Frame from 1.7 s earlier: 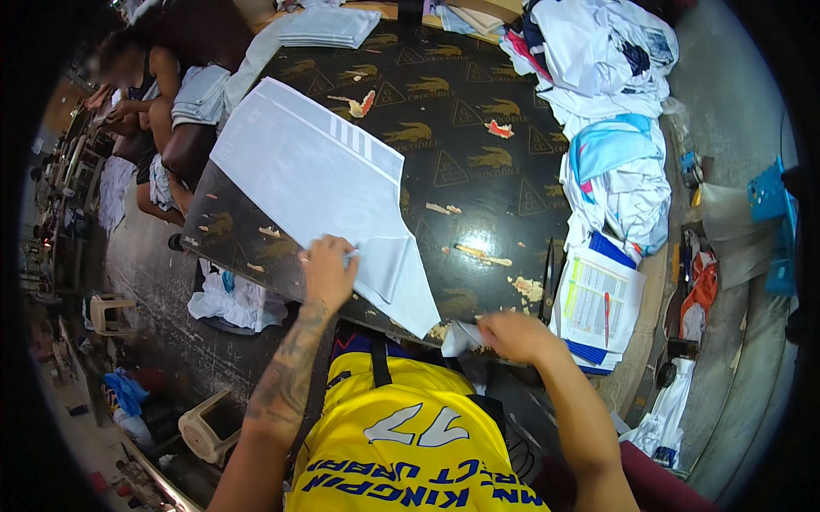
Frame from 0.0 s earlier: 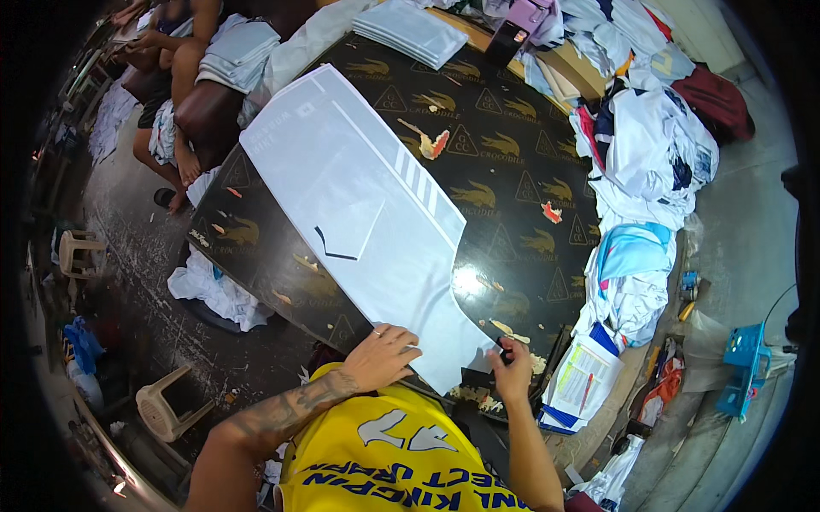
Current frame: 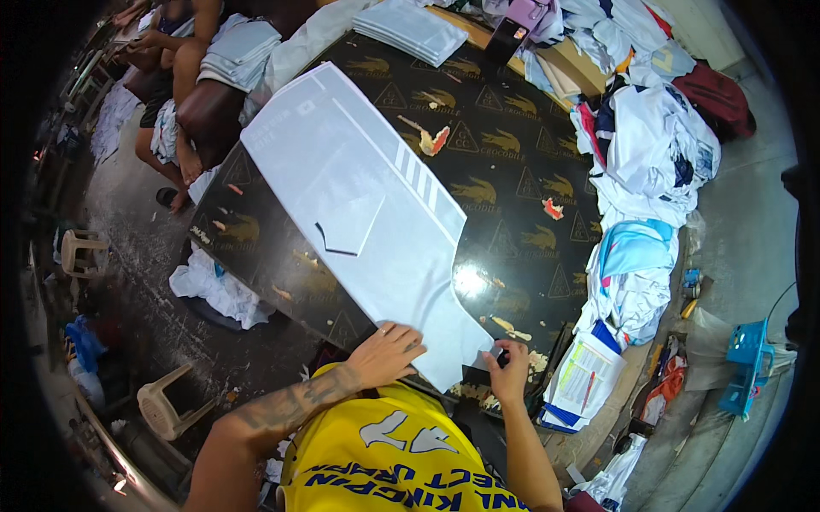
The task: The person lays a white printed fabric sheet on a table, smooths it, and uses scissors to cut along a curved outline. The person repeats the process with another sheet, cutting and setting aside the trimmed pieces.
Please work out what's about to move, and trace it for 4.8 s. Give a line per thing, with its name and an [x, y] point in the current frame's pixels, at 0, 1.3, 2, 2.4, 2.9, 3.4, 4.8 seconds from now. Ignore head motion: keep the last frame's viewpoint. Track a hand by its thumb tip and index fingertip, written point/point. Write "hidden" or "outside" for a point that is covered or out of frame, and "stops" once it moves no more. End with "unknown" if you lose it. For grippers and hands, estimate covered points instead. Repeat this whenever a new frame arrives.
white cut jersey panels with faint stripes: [359, 218] [333, 195] [326, 190] [386, 46] [416, 22] stops
left hand: [416, 367]/[421, 349] [315, 309]/[306, 300] [272, 203]/[255, 193] [348, 26]/[348, 18] [359, 9]/[339, 14] [398, 57]/[386, 64] [322, 298]/[339, 269]
right hand: [487, 352]/[499, 344] [427, 250]/[432, 256] [395, 188]/[414, 182] [452, 54]/[460, 50] [465, 54]/[480, 61] [478, 275]/[486, 280] [638, 421]/[636, 412]

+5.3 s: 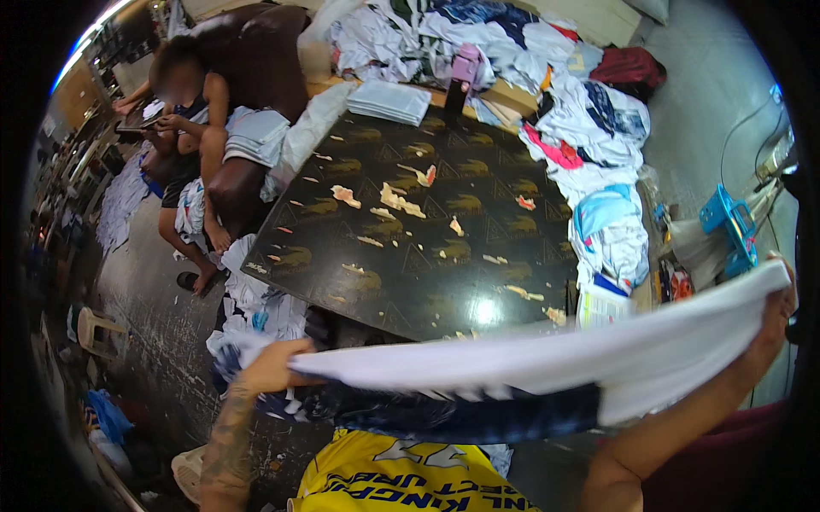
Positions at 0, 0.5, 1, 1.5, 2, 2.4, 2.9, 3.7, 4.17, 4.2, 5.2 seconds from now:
large dark-handled scissors: hidden hidden hidden hidden [571, 347] [544, 419] [464, 371] [423, 291] [398, 243] [398, 242] [354, 158]
white sheet with navy HALILI 5 jersey print: [256, 378] [263, 274] [302, 251] [335, 232] [329, 238] [338, 240] [348, 246] [319, 252] [311, 262] [311, 265] [312, 217]
white sheet with navy PHANTOM jersey print: [500, 378] [412, 293] [396, 304] [432, 273] [447, 235] [444, 218] [458, 223] [469, 242] stops
left hand: [317, 387]/[311, 361] [316, 220]/[307, 195] [346, 183]/[328, 165] [395, 158]/[377, 135] [415, 351]/[418, 334] [433, 352]/[430, 350] [439, 358]/[438, 354] [434, 374]/[436, 367] [434, 351]/[434, 359] [433, 350]/[433, 360] [341, 219]/[322, 194]
right hand: [777, 278]/[771, 254] [462, 219]/[473, 182] [503, 237]/[521, 224] [499, 280]/[521, 258] [556, 378]/[573, 367] [529, 433]/[532, 428] [464, 409]/[479, 418] [420, 324]/[441, 339] [392, 276]/[420, 298] [390, 273]/[419, 295] [341, 168]/[360, 186]

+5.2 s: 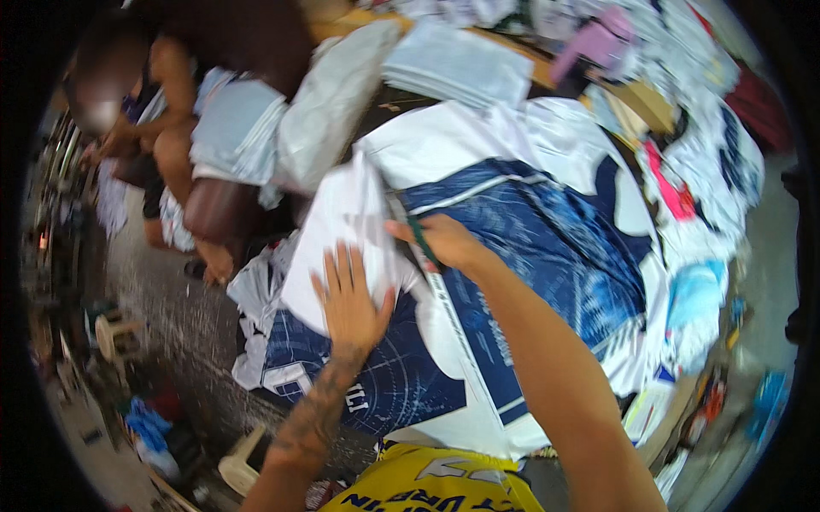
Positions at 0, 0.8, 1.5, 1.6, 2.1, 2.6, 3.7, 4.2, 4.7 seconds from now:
large dark-handled scissors: [409, 224] [642, 420] stops
white sheet with navy HALILI 5 jersey print: [352, 365] [361, 376] [342, 408] [303, 422] [505, 336] [453, 365] [483, 269] [486, 383] [485, 337]
white sheet with navy PHANTOM jersey print: [538, 256] [530, 313] [716, 247] stops
left hand: [385, 291]/[353, 250] [450, 394]/[453, 385] [298, 490]/[295, 450] [284, 457]/[278, 387] [379, 380]/[356, 354] [348, 258]/[323, 226] [306, 369]/[339, 359] [229, 440]/[199, 421] [330, 184]/[324, 184]
right hand: [384, 231]/[417, 256] [604, 430]/[624, 426] [457, 497]/[456, 461] [435, 491]/[430, 477] [582, 451]/[590, 449] [582, 342]/[603, 319] [556, 422]/[539, 403] [592, 505]/[611, 493] [671, 361]/[666, 369]

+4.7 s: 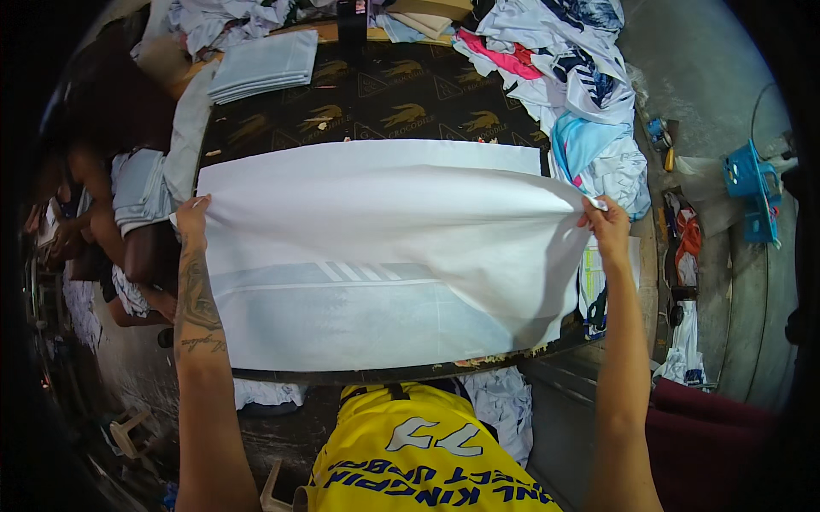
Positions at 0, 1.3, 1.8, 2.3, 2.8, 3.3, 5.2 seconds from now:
white sheet with navy PHANTOM jersey print: [592, 83] [592, 83] [592, 83] [592, 83] [590, 77] [595, 77] [538, 195]
left hand: [207, 195]/[206, 199] [449, 216]/[453, 192] [267, 352]/[234, 346] [241, 233]/[216, 213] [196, 266]/[176, 250] [245, 177]/[227, 154] unknown
right hand: [583, 198]/[584, 210] [548, 314]/[557, 315] [561, 322]/[568, 325] [486, 223]/[492, 212] [613, 100]/[619, 103] [678, 25]/[678, 30] unknown

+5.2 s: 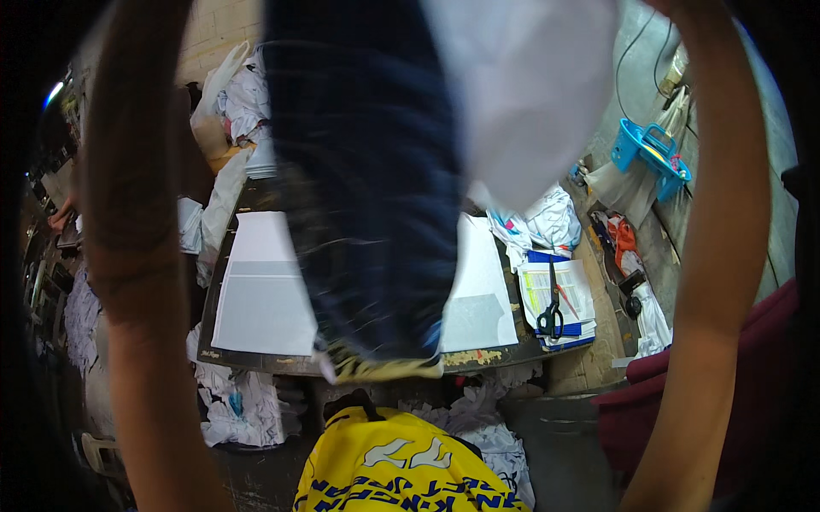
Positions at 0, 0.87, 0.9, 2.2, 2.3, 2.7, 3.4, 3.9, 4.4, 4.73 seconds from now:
white sheet with navy PHANTOM jersey print: [410, 179] [366, 376] [369, 373] [352, 334] [354, 333] [358, 329] [363, 307] [368, 296] [367, 288] [383, 252]
left hand: outside [140, 354]/[138, 349] [135, 337]/[132, 331] [217, 385]/[203, 377] [206, 391]/[196, 398] [298, 406]/[311, 400] [205, 275]/[207, 277] [258, 229]/[252, 233] [269, 219]/[258, 214] [413, 344]/[416, 326]
right hand: outside [572, 317]/[574, 309] [582, 295]/[580, 291] [514, 381]/[514, 375] [512, 411]/[510, 408] [475, 392]/[479, 390] [545, 299]/[546, 291] [503, 234]/[506, 247] [490, 233]/[501, 233] [508, 338]/[517, 338]

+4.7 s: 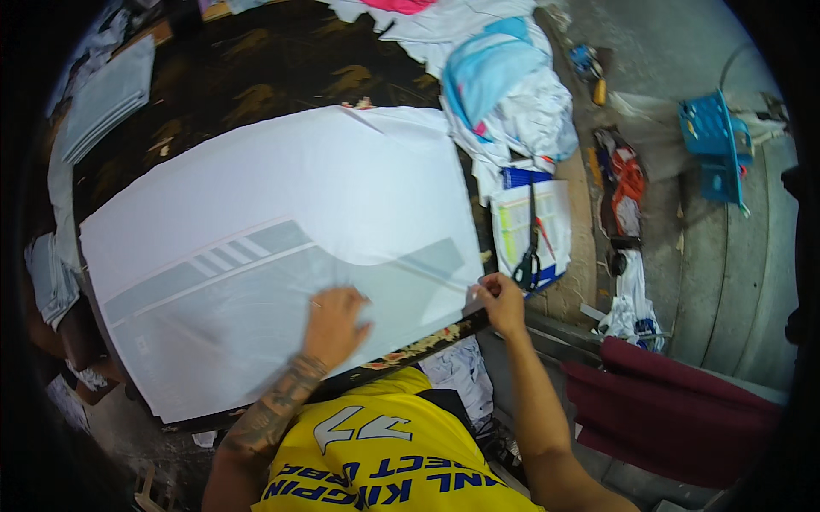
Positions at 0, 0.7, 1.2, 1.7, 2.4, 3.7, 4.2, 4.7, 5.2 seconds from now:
large dark-handled scissors: [530, 246] [530, 246] [530, 246] [530, 246] [530, 246] [530, 246] [530, 246] [530, 246] [544, 274]
white sheet with navy PHANTOM jersey print: [288, 262] [290, 275] [225, 308] [215, 293] [234, 332] [383, 252] [348, 272] [332, 272] [348, 265]
left hand: [362, 329]/[360, 307] [382, 259]/[352, 218] [168, 391]/[159, 393] [156, 399]/[154, 401] [147, 410]/[143, 410] [412, 171]/[418, 167] [341, 358]/[337, 345] [344, 363]/[337, 346] [412, 255]/[409, 248]
right hand: [473, 285]/[483, 282] [476, 290]/[488, 296] [491, 271]/[501, 280] [501, 267]/[511, 273] [535, 269]/[540, 273] [476, 313]/[483, 319] [475, 274]/[485, 287] [491, 289]/[499, 291] [523, 308]/[526, 309]

